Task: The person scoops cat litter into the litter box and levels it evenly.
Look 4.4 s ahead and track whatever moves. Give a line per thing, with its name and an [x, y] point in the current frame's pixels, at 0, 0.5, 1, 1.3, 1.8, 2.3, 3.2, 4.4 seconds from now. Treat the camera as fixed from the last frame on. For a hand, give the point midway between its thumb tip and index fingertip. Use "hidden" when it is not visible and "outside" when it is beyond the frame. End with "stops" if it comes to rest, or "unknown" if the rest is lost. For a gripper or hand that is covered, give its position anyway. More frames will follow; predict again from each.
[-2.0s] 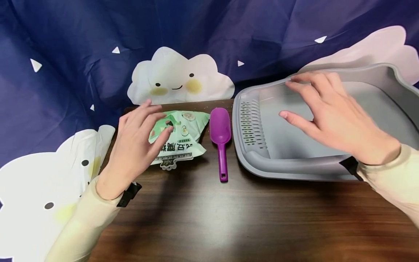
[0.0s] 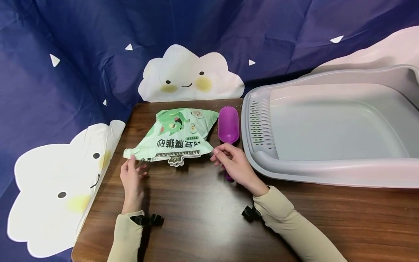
piano-key pattern bag clip: [177, 156] [177, 156] [177, 157] [177, 157] [181, 155] [187, 154] [193, 152] [194, 151]
left hand: [139, 156] [149, 155] [152, 155] [153, 156] [156, 159] [161, 161] [168, 163] [171, 160]
right hand: [218, 152] [209, 156] [204, 157] [206, 154] [210, 150] [215, 147] [219, 143] [211, 148]

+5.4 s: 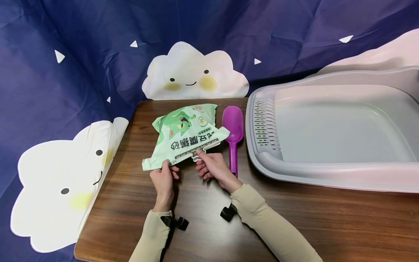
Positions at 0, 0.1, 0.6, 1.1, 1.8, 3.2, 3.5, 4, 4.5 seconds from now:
piano-key pattern bag clip: [197, 151] [197, 151] [197, 151] [197, 151] [197, 151] [200, 155] [201, 156] [202, 162] [207, 162]
right hand: [201, 157] [201, 157] [202, 157] [203, 157] [203, 158] [209, 161] [209, 163] [212, 169] [217, 171]

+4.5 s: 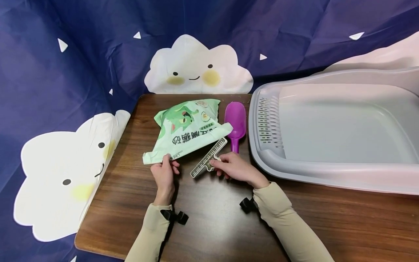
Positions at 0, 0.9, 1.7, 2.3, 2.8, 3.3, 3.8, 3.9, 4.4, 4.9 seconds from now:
piano-key pattern bag clip: [209, 159] [209, 166] [212, 168] [212, 172] [212, 175] [214, 176] stops

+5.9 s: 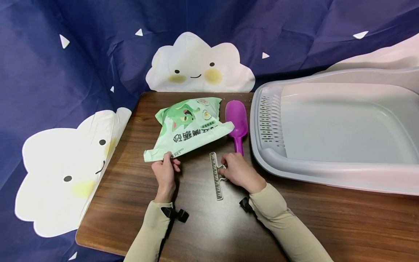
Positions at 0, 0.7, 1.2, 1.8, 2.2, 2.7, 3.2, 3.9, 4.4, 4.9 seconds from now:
left hand: [178, 156] [177, 156] [182, 154] [191, 155] [176, 131] [170, 144] [176, 149] [186, 149] [192, 152] [194, 157]
right hand: [225, 166] [223, 148] [219, 142] [219, 136] [221, 134] [221, 133] [220, 135] [217, 139] [213, 140] [210, 141]

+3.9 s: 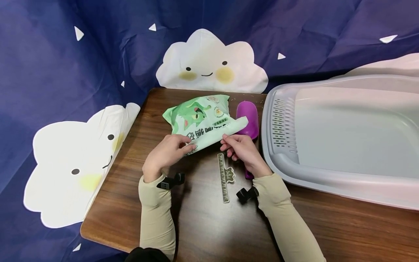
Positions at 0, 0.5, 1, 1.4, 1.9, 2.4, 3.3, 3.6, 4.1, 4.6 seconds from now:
left hand: [194, 149] [201, 152] [202, 158] [203, 157] [209, 156] [219, 151] [223, 150] [223, 149] [222, 149] [221, 146]
right hand: [227, 140] [223, 141] [219, 142] [220, 143] [222, 146] stops

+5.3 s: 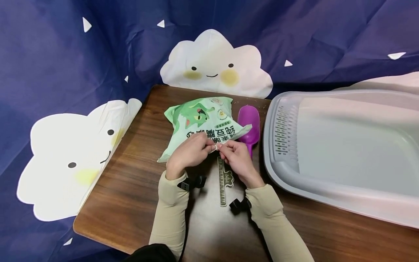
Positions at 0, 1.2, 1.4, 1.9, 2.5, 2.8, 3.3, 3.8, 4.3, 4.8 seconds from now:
green cat litter bag: [201, 124] [203, 126] [204, 127] [204, 127] [204, 126] [205, 127] [205, 129] stops
left hand: [218, 150] [212, 142] [212, 139] [212, 140] [207, 147] [209, 142] [209, 131] [206, 121] [203, 115] [198, 111]
right hand: [224, 150] [225, 154] [226, 154] [225, 154] [229, 157] [230, 158] [229, 158] [227, 160] [229, 161] [226, 167]

